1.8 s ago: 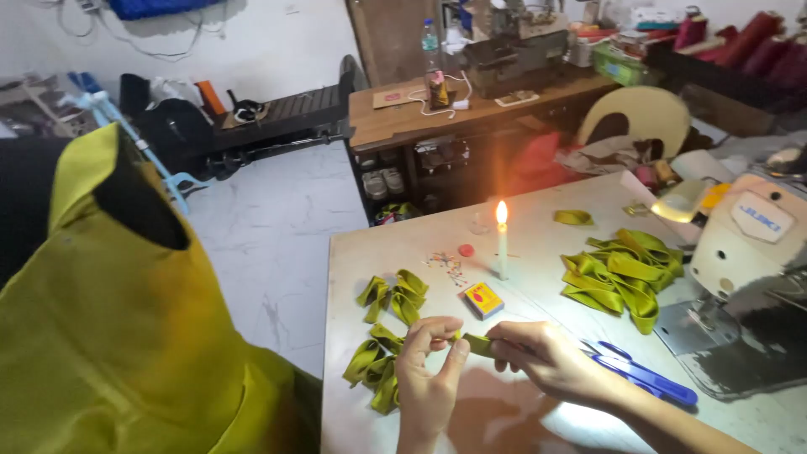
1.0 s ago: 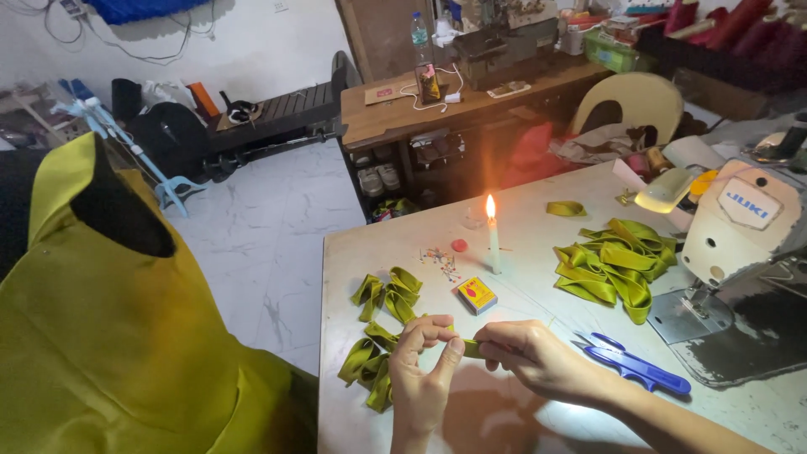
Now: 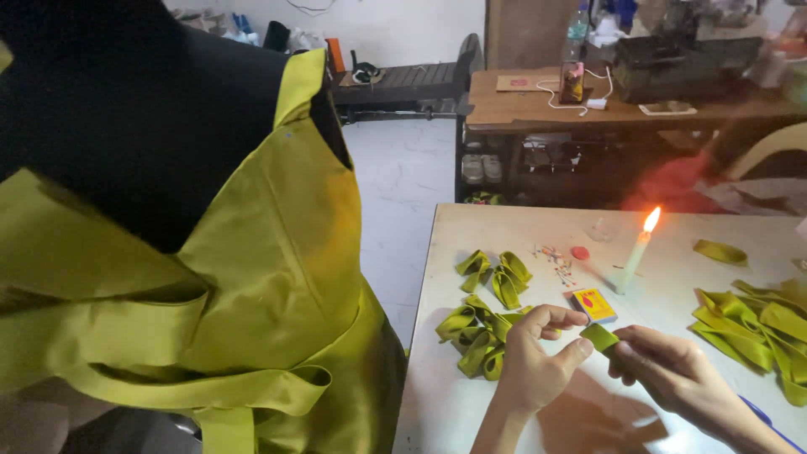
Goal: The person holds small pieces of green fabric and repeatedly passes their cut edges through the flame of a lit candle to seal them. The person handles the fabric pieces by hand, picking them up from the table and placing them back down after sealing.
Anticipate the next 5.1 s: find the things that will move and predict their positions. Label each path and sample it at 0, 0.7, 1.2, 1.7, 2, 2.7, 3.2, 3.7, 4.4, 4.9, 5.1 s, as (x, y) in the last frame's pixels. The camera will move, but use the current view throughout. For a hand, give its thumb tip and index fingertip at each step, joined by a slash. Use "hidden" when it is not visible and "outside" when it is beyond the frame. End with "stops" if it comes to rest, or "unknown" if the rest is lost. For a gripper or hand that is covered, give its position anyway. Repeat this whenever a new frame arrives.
long green fabric strip: (605, 340) (626, 347) (634, 350) (637, 349) (649, 346) (662, 303) (677, 298) (678, 295) (708, 301) (676, 327) (676, 327)
left hand: (588, 342)/(585, 323) (588, 336)/(583, 318) (589, 334)/(589, 312) (587, 331)/(582, 315) (599, 346)/(594, 311) (613, 371)/(568, 283) (601, 354)/(554, 275) (602, 356)/(560, 282) (517, 322)/(502, 279) (462, 302)/(451, 291) (471, 299)/(460, 287)
right hand: (617, 350)/(607, 371) (646, 339)/(610, 324) (642, 339)/(608, 322) (646, 338)/(611, 319) (649, 333)/(617, 314) (672, 304)/(664, 314) (663, 253)/(654, 268) (673, 252)/(666, 266) (719, 286)/(716, 279) (582, 335)/(577, 313) (550, 331)/(538, 314)

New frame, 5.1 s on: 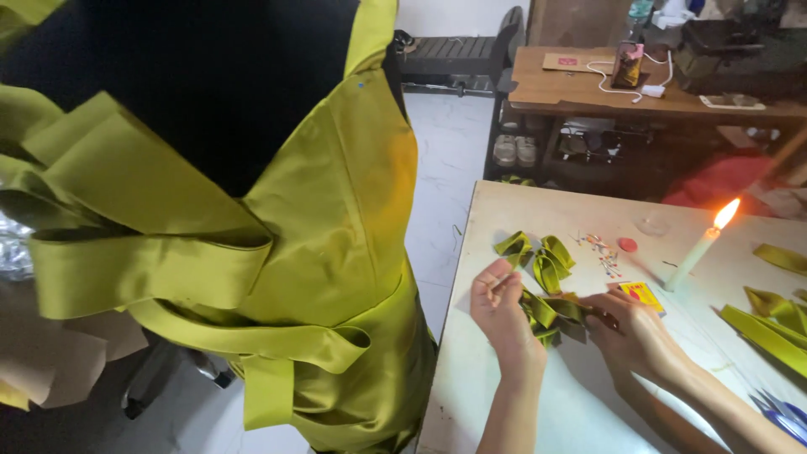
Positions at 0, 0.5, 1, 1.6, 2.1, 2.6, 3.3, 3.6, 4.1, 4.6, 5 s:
small green fabric loop: (567, 308) (624, 302) (624, 307) (744, 248) (731, 244) (734, 239) (709, 251) (727, 251) (739, 247) (739, 242) (720, 249)
left hand: (516, 280)/(506, 267) (603, 302)/(605, 286) (604, 297)/(603, 295) (566, 292)/(535, 260) (572, 293)/(556, 270) (574, 293)/(563, 272) (576, 296)/(570, 277) (582, 298)/(576, 280) stops
right hand: (590, 322)/(579, 304) (637, 330)/(624, 317) (629, 337)/(626, 325) (751, 272)/(754, 263) (735, 266)/(736, 260) (743, 260)/(743, 253) (721, 266)/(712, 263) (742, 262)/(726, 267) (752, 258)/(728, 249) (756, 256)/(735, 252) (737, 262)/(713, 256)

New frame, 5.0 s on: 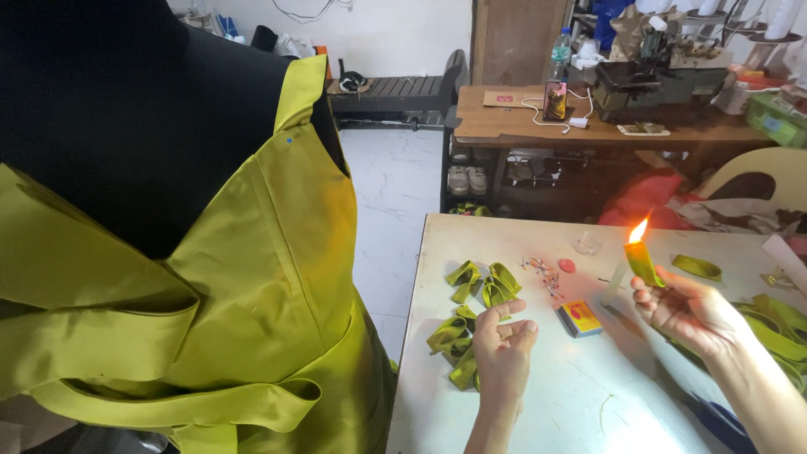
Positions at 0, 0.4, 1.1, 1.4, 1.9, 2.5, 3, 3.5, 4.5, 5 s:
small green fabric loop: (642, 264) (646, 270) (645, 260) (655, 254) (649, 254) (622, 276) (580, 322) (572, 332) (652, 257) (651, 260)
left hand: (529, 324)/(524, 306) (531, 324)/(528, 306) (538, 328)/(537, 310) (538, 327)/(536, 311) (539, 328)/(537, 311) (547, 327)/(544, 315) (573, 331)/(570, 331) (564, 329)/(563, 327) (553, 334)/(552, 321) (554, 333)/(554, 321)
right hand: (659, 273)/(640, 269) (662, 281)/(659, 283) (649, 278)/(654, 274) (662, 271)/(668, 267) (656, 271)/(663, 269) (631, 301)/(633, 304) (580, 360)/(599, 349) (589, 355)/(585, 329) (654, 274)/(666, 262) (653, 276)/(664, 266)

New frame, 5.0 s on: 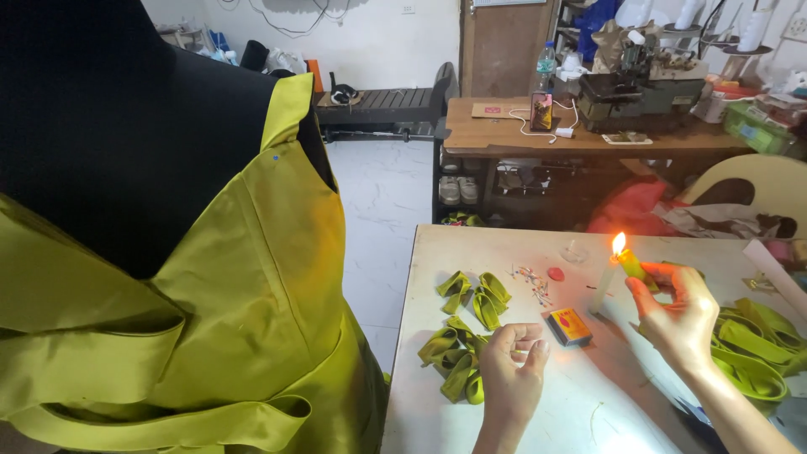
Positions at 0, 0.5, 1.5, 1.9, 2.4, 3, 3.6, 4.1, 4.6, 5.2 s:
small green fabric loop: (633, 267) (625, 269) (636, 273) (627, 275) (640, 268) (570, 324) (571, 327) (571, 327) (577, 321) (615, 292)
left hand: (541, 343)/(541, 330) (542, 343)/(541, 330) (543, 344)/(541, 331) (544, 344)/(542, 332) (545, 347)/(543, 335) (548, 334)/(551, 316) (544, 337)/(553, 311) (535, 367)/(554, 306) (541, 373)/(561, 308) (531, 345)/(514, 304)
right hand: (636, 283)/(646, 273) (630, 285)/(638, 273) (650, 280)/(649, 274) (642, 284)/(636, 274) (657, 277)/(654, 272) (576, 350)/(580, 325) (573, 344)/(586, 331) (576, 339)/(583, 334) (581, 332)/(589, 333) (633, 298)/(634, 299)

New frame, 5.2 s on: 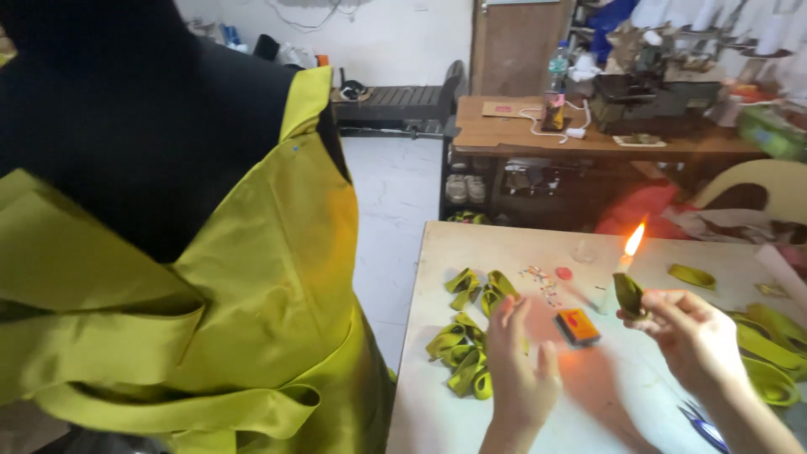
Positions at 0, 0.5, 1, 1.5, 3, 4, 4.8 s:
small green fabric loop: (629, 294) (635, 276) (639, 275) (641, 316) hidden hidden (676, 337)
small green fabric loop: (502, 285) (502, 285) (502, 285) (502, 285) (502, 285) (502, 285) (584, 339)
left hand: (543, 343)/(527, 302) (547, 344)/(531, 309) (546, 345)/(531, 309) (530, 336)/(520, 303) (489, 322)/(484, 312) (467, 319)/(460, 309) (561, 337)/(560, 316)
right hand: (648, 300)/(649, 301) (651, 281)/(644, 278) (658, 278)/(653, 278) (664, 319)/(659, 307) (631, 347)/(625, 332) (513, 285)/(494, 278) (608, 339)/(602, 342)

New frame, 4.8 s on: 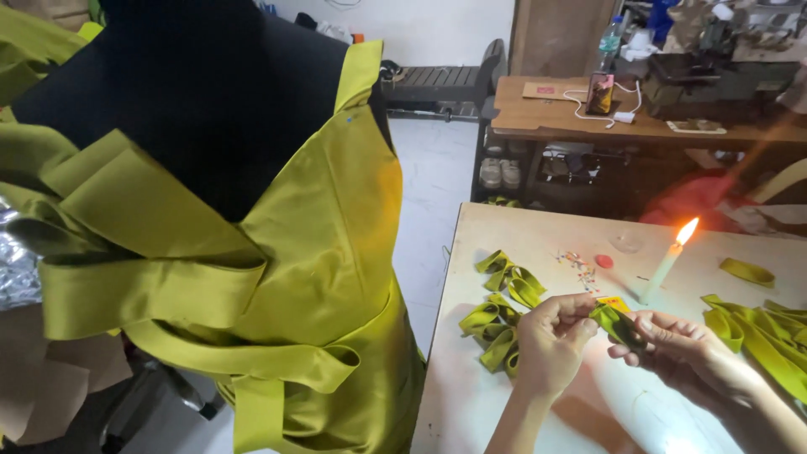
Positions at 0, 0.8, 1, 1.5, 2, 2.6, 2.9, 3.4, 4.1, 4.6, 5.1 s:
small green fabric loop: (618, 327) (609, 343) (651, 299) (691, 260) (699, 261) (691, 284) (610, 309) (705, 263) (696, 257) (698, 256) (682, 262)
left hand: (594, 322)/(594, 301) (585, 324)/(599, 312) (567, 310)/(571, 293) (564, 320)/(568, 306) (564, 320)/(569, 307) (574, 322)/(578, 312) (612, 326)/(615, 314) (595, 330)/(604, 325) (592, 331)/(600, 326) (592, 330)/(599, 322) (589, 330)/(596, 320)
right hand: (644, 329)/(637, 332) (626, 352)/(606, 344) (664, 320)/(668, 315) (698, 273)/(708, 269) (707, 276)/(718, 271) (688, 299)/(705, 293) (627, 337)/(622, 326) (724, 278)/(718, 282) (706, 270)/(705, 273) (714, 271)/(709, 270) (697, 277)/(693, 278)

